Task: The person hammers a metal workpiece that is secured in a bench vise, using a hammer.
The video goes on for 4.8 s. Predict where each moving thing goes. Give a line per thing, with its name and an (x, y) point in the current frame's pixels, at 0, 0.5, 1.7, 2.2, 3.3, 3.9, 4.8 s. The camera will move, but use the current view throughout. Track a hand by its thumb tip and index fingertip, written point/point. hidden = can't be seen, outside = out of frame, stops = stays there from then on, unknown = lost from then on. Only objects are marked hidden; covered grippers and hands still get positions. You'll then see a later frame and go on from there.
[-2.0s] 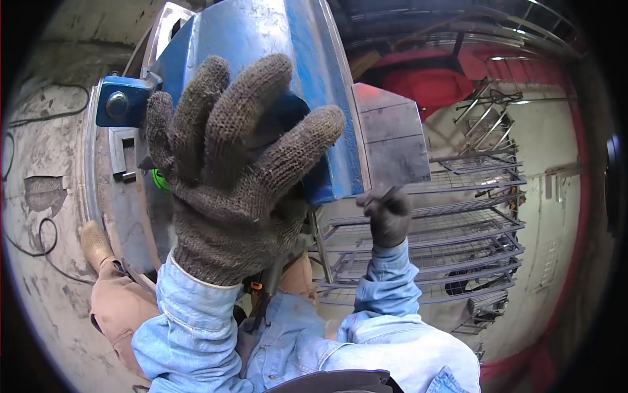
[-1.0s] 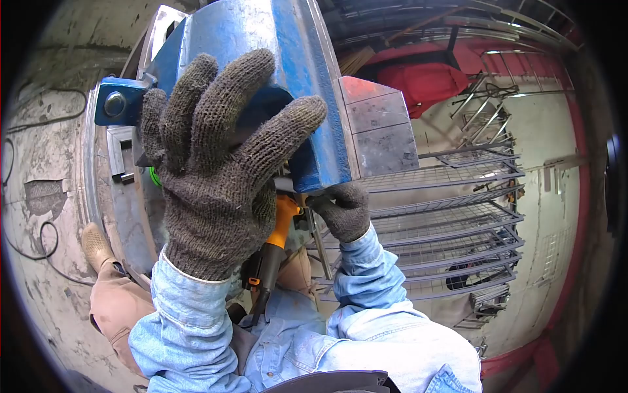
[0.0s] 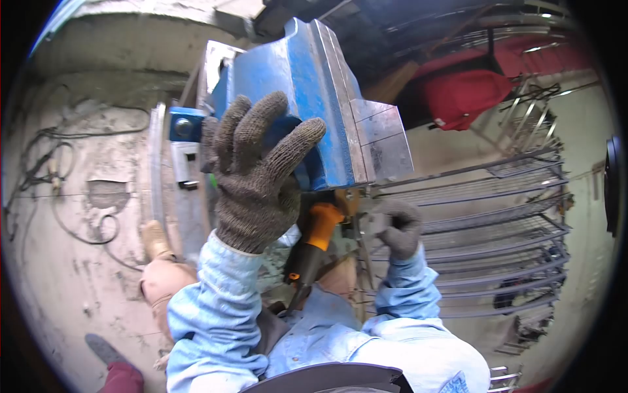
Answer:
steel ruler: (371, 224) (426, 56) (321, 21) (314, 18) (298, 15) (305, 16) (266, 253)
vise handle rod: (184, 126) hidden (348, 268) (336, 211) (174, 197) (156, 186) (176, 199)
left hand: (274, 167)/(308, 127) (249, 95)/(242, 49) (311, 291)/(324, 306) (339, 251)/(306, 226) (191, 245)/(169, 255) (166, 239)/(155, 246) (191, 246)/(179, 246)
right hand: (381, 226)/(378, 218) (414, 80)/(402, 74) (371, 84)/(367, 81) (369, 81)/(364, 80) (385, 94)/(381, 91) (385, 94)/(380, 91) (327, 280)/(328, 269)

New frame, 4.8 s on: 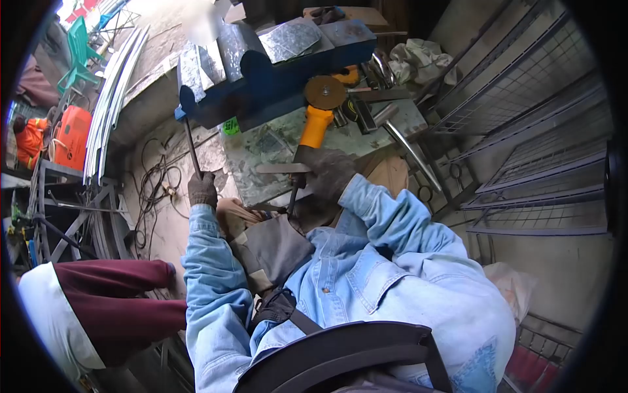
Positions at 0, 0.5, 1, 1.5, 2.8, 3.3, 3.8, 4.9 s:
steel hammer with cylindrical head: (404, 145) (404, 145) (396, 134) (453, 117) (258, 73) (240, 81) (239, 80) (255, 6)
steel ruler: (285, 168) (260, 167) stops
right hand: (307, 173)/(307, 162) (298, 157)/(299, 140) (393, 148)/(403, 139) (463, 99)/(454, 85) (249, 48)/(252, 44) (233, 54)/(234, 52) (237, 71)/(227, 52) (241, 26)/(232, 8)

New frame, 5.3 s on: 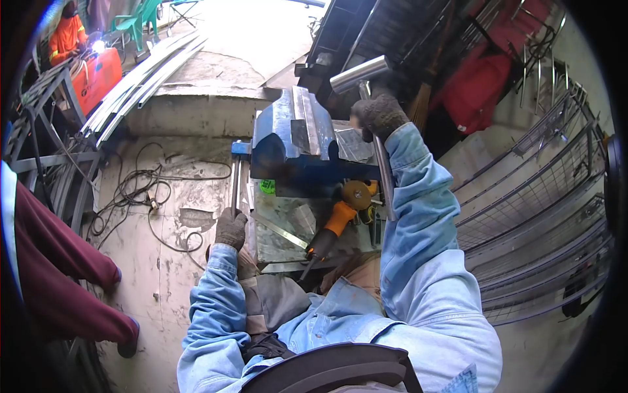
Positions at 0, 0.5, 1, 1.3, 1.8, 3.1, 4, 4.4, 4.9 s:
steel hammer with cylindrical head: (374, 128) (333, 109) (327, 97) (316, 100) (331, 79) (369, 119) (361, 228) (354, 246) (390, 190)
right hand: (348, 117)/(346, 95) (336, 115)/(330, 94) (329, 113)/(322, 89) (327, 114)/(315, 89) (328, 97)/(322, 80) (354, 110)/(353, 99) (363, 241)/(354, 233) (354, 261)/(347, 253) (381, 200)/(377, 188)

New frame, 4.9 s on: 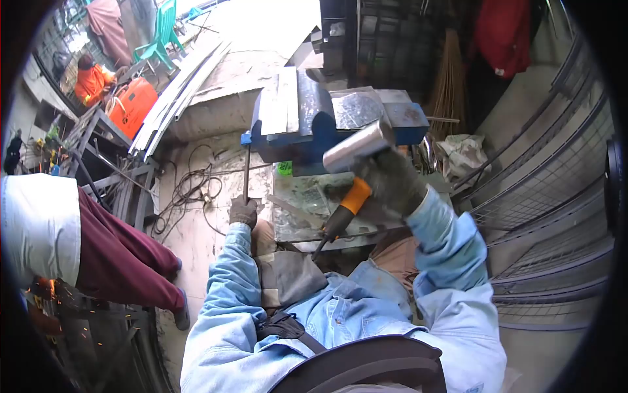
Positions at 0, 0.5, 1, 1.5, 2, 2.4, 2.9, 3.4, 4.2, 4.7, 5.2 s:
steel hammer with cylindrical head: (366, 157) (297, 98) (287, 108) (264, 81) (277, 95) (293, 62) (291, 74) (289, 90) (295, 101) (292, 97) (281, 80)
right hand: (353, 171)/(349, 157) (284, 111)/(293, 99) (281, 109)/(285, 98) (252, 100)/(259, 89) (266, 102)/(275, 90) (278, 77)/(285, 71) (278, 83)/(285, 75) (281, 97)/(290, 88) (287, 109)/(296, 96) (277, 108)/(289, 101) (265, 99)/(276, 90)

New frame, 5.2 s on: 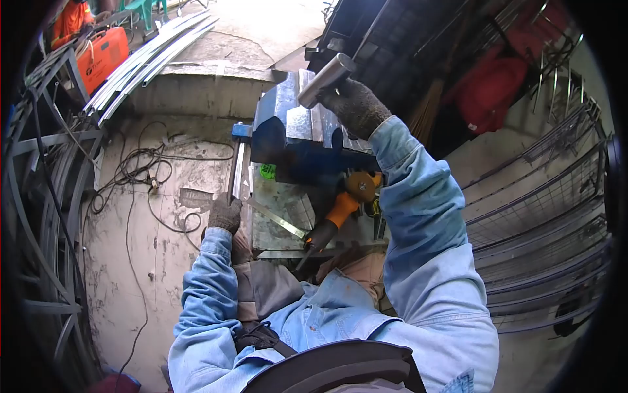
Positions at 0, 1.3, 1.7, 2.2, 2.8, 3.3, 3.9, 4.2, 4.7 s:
steel hammer with cylindrical head: (333, 88) (327, 84) (330, 79) (332, 82) (328, 75) (325, 83) (322, 94) (325, 103) (408, 192)
right hand: (314, 101)/(316, 94) (316, 91)/(320, 83) (316, 87)/(318, 80) (319, 90)/(319, 84) (317, 85)/(318, 81) (315, 91)/(318, 86) (312, 99)/(315, 92) (315, 117)/(315, 109) (399, 196)/(395, 189)

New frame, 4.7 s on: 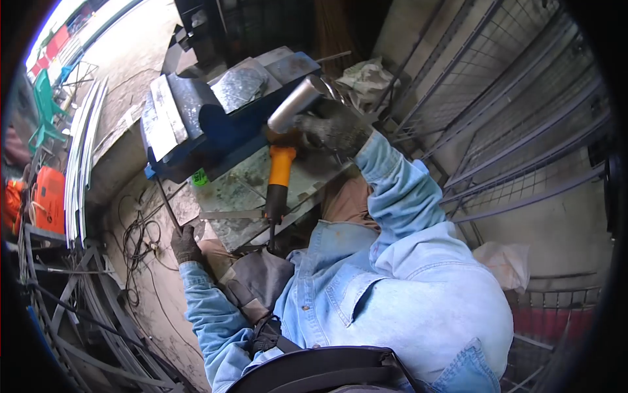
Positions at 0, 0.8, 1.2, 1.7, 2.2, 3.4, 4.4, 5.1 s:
steel hammer with cylindrical head: (306, 113) (358, 150) (341, 157) (349, 169) (343, 167) (342, 181) stops
vise handle rod: (168, 204) (168, 205) (169, 207) (166, 207) (161, 204) hidden (176, 202) (127, 195)
left hand: (188, 224)/(188, 228) (188, 226)/(186, 230) (188, 227)/(186, 229) (184, 233)/(171, 224) (175, 234)/(165, 226) (169, 157)/(151, 117) (186, 205)/(171, 199) (103, 211)/(120, 185)
right hand: (296, 126)/(294, 118) (356, 154)/(357, 140) (339, 163)/(347, 140) (349, 176)/(351, 164) (340, 177)/(346, 160) (351, 174)/(353, 160) (190, 151)/(171, 129) (179, 158)/(144, 133)

